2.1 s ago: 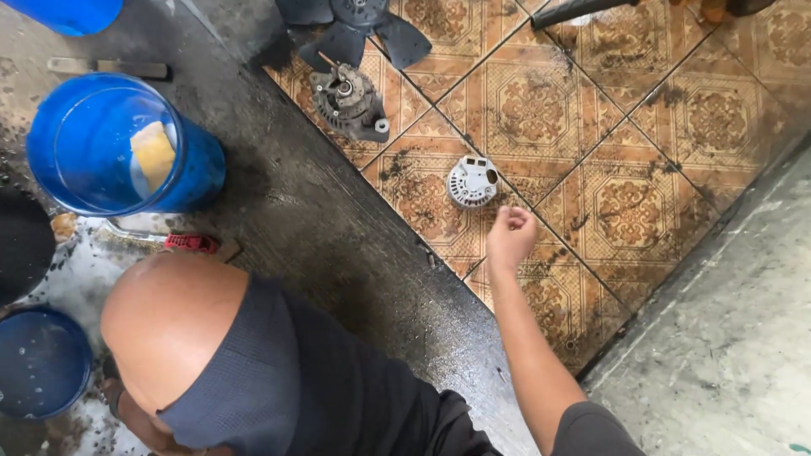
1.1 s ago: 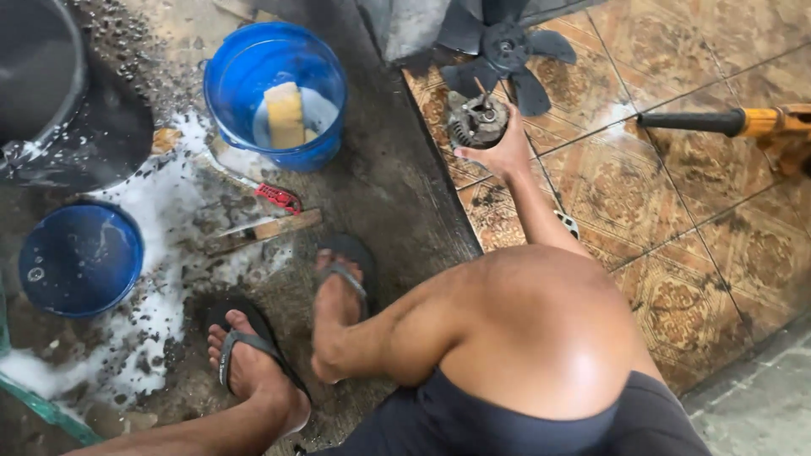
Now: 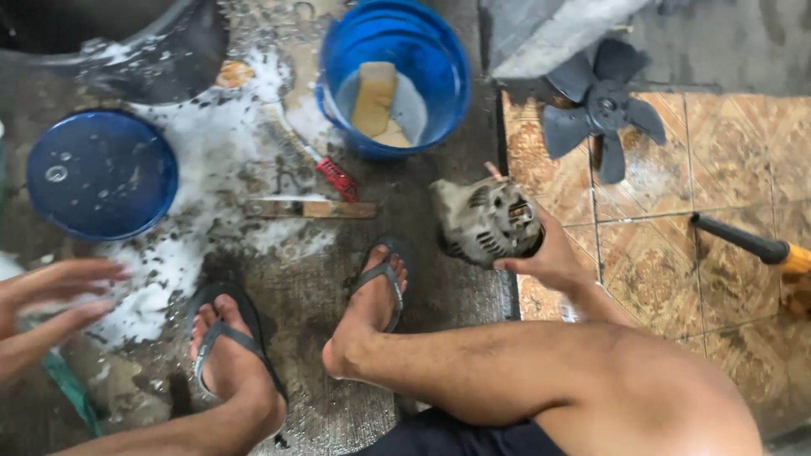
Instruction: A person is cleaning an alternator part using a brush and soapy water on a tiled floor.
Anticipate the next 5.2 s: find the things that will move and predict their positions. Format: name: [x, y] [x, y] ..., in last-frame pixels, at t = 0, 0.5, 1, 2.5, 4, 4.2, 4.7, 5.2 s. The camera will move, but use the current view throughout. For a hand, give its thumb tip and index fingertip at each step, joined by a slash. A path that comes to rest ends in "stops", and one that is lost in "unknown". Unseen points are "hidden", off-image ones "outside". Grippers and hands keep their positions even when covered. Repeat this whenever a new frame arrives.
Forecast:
dirty metal alternator body: [488, 220] [272, 248] [217, 261] [215, 258] [223, 261] [221, 258] [196, 261] [202, 264]
yellow sponge: [374, 98] [374, 98] [374, 98] [384, 114] [393, 79] [360, 129] [196, 214] [231, 188]
left hand: [104, 306]/[124, 269] [224, 296]/[185, 210] [221, 289]/[172, 221] [222, 288]/[158, 236] [205, 284]/[200, 263] [199, 274]/[188, 251] [196, 269]/[179, 246] [189, 270]/[175, 246]
right hand: [494, 262]/[503, 205] [277, 281]/[238, 202] [229, 284]/[189, 210] [392, 131]/[380, 108] [374, 64]/[388, 62] [347, 129]/[367, 112] [190, 238]/[202, 197] [226, 214]/[228, 183]

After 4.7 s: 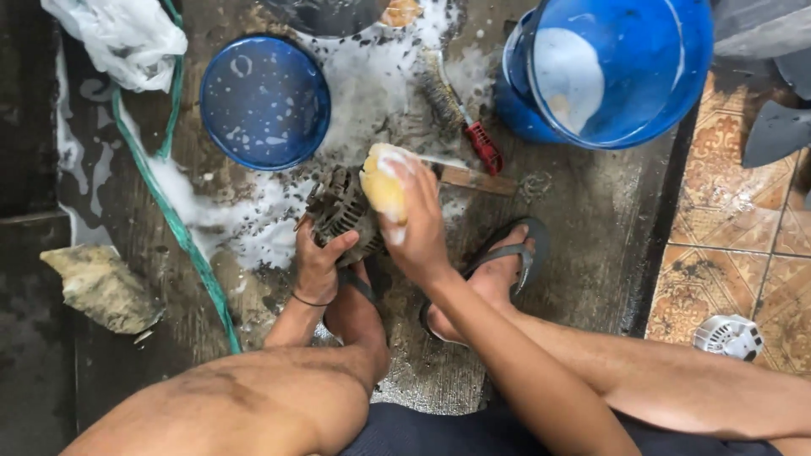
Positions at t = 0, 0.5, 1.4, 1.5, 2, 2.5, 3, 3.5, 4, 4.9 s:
dirty metal alternator body: [341, 213] [346, 218] [340, 203] [336, 205] [322, 188] [330, 189] [332, 188] stops
yellow sponge: [385, 181] [417, 157] [408, 176] [382, 172] [481, 171] [520, 182] [492, 205] [503, 195] [637, 82] [547, 68]
red-handled wire brush: [463, 114] [463, 114] [463, 114] [463, 114] [463, 114] [462, 107] [456, 118] [469, 199] [733, 51] [583, 66]
left hand: [354, 228]/[337, 199] [352, 229]/[336, 199] [350, 220]/[324, 197] [355, 221]/[329, 197] [347, 203]/[312, 179] [346, 211]/[308, 184] [354, 210]/[312, 184] [359, 216]/[314, 187] stops
right hand: [378, 206]/[389, 162] [406, 184]/[415, 150] [405, 193]/[408, 167] [385, 195]/[387, 171] [492, 159]/[496, 131] [474, 147]/[482, 124] [467, 151]/[472, 131] [483, 229]/[491, 190] [656, 73]/[665, 70] [579, 105]/[571, 82]

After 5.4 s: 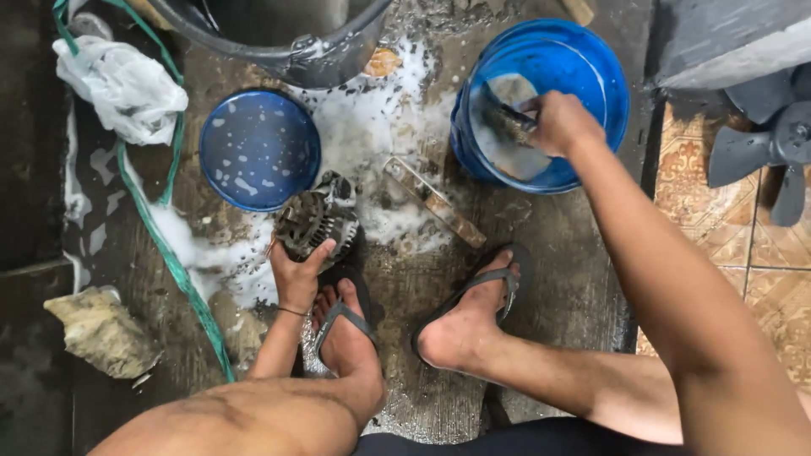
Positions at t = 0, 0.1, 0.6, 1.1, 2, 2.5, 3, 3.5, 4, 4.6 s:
dirty metal alternator body: [317, 223] [317, 223] [332, 221] [317, 218] [319, 215] [319, 214] [324, 208] [322, 207] [326, 213] [341, 218]
red-handled wire brush: [517, 117] [521, 132] [442, 226] [392, 203] [390, 198] [391, 215] [388, 192] [382, 219] [391, 190] [458, 182]
left hand: [337, 240]/[300, 216] [334, 239]/[299, 215] [353, 245]/[306, 221] [329, 236]/[302, 211] [338, 231]/[309, 207] [336, 230]/[309, 207] [340, 224]/[312, 201] [330, 218]/[308, 199] [343, 229]/[314, 202] [357, 245]/[305, 220]
right hand: [531, 131]/[521, 119] [526, 143]/[515, 129] [452, 256]/[439, 223] [403, 242]/[390, 214] [396, 241]/[384, 220] [397, 250]/[385, 219] [398, 233]/[387, 205] [396, 255]/[388, 227] [397, 229]/[389, 201] [438, 221]/[438, 187]

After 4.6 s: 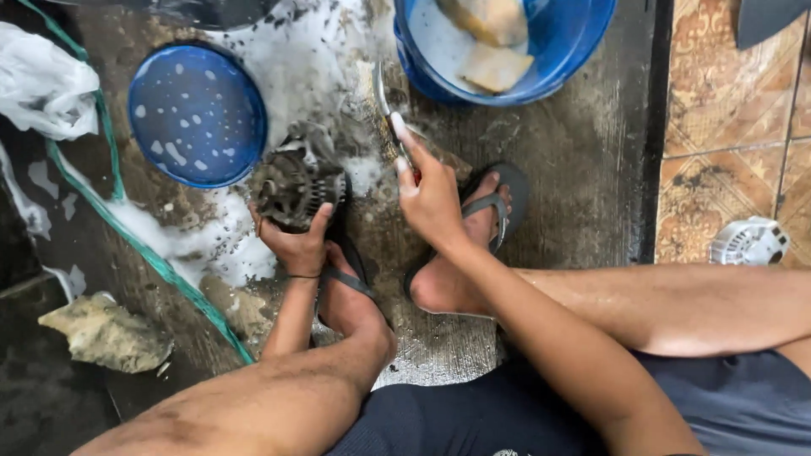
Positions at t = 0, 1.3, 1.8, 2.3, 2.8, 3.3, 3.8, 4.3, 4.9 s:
dirty metal alternator body: [300, 186] [346, 175] [317, 174] [306, 177] [301, 176] [302, 173] [300, 179] [304, 168] [307, 175]
red-handled wire brush: [393, 124] [425, 169] [387, 183] [352, 132] [360, 176] [349, 133] [363, 164] [346, 125] [336, 118]
left hand: [325, 212]/[262, 197] [364, 214]/[328, 142] [347, 210]/[301, 144] [334, 205]/[286, 144] stops
right hand: [395, 171]/[387, 131] [435, 200]/[427, 165] [408, 210]/[391, 181] [378, 176]/[359, 142] [385, 207]/[365, 174] [368, 182]/[350, 144] [380, 204]/[365, 172] [364, 173]/[349, 137] [361, 162]/[346, 126]

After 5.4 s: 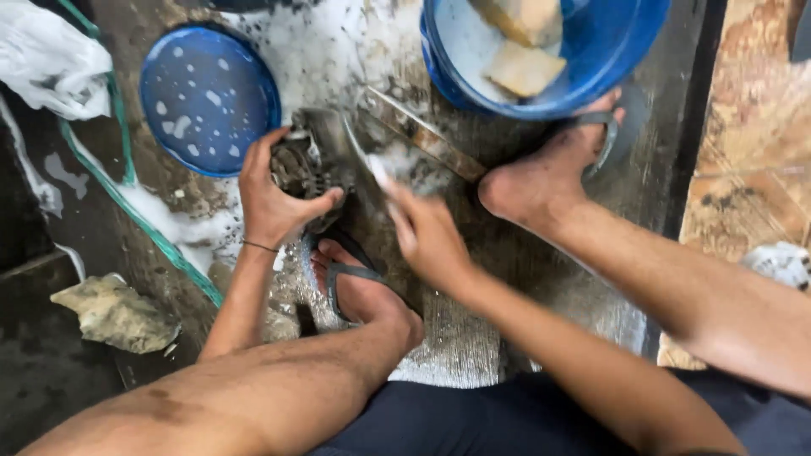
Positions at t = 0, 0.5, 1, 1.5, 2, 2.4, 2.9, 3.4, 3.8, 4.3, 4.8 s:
dirty metal alternator body: [308, 158] [320, 167] [314, 156] [320, 164] stops
red-handled wire brush: [371, 168] [354, 126] [378, 172] [361, 129] [377, 168] [387, 170] [364, 114] [391, 178] [379, 151] [364, 123] [371, 149]
right hand: [389, 198]/[376, 164] [384, 181]/[368, 145] [397, 203]/[379, 167] [396, 194]/[377, 159] [393, 198]/[378, 160] [403, 199]/[387, 159] [387, 190]/[374, 154] [406, 194]/[390, 159] [397, 190]/[387, 158] [387, 164]/[372, 129] [395, 190]/[383, 159]

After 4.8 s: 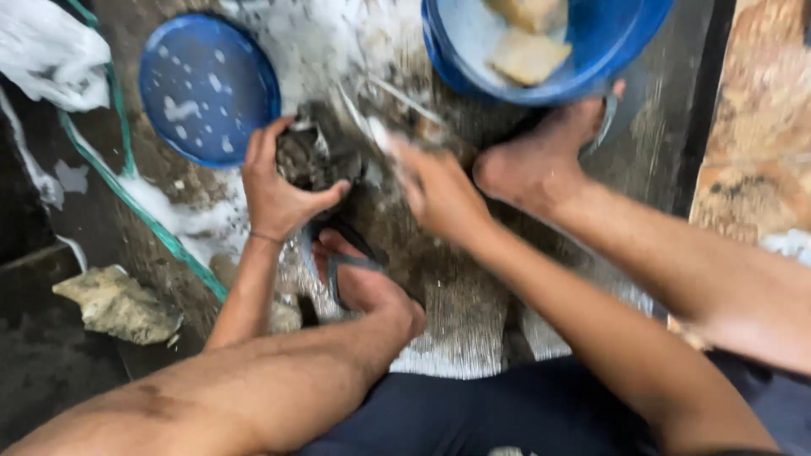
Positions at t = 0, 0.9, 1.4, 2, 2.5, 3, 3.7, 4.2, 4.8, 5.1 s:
red-handled wire brush: [370, 134] [384, 154] [367, 124] [385, 160] [370, 118] [354, 82] [362, 80] [373, 122] [374, 137] [370, 131]
left hand: [338, 187]/[286, 119] [329, 182]/[279, 118] [330, 184]/[282, 115] [343, 188]/[293, 118] [348, 177]/[301, 116] [348, 177]/[303, 115] [352, 176]/[306, 113] [347, 176]/[301, 114] [344, 180]/[292, 111] [345, 182]/[293, 112]
right hand: [395, 177]/[383, 145] [422, 180]/[393, 151] [412, 179]/[381, 133] [402, 192]/[382, 150] [385, 157]/[375, 114] [371, 137]/[364, 94] [374, 121]/[365, 79] [382, 161]/[376, 121] [382, 162]/[375, 126] [372, 154]/[363, 111]

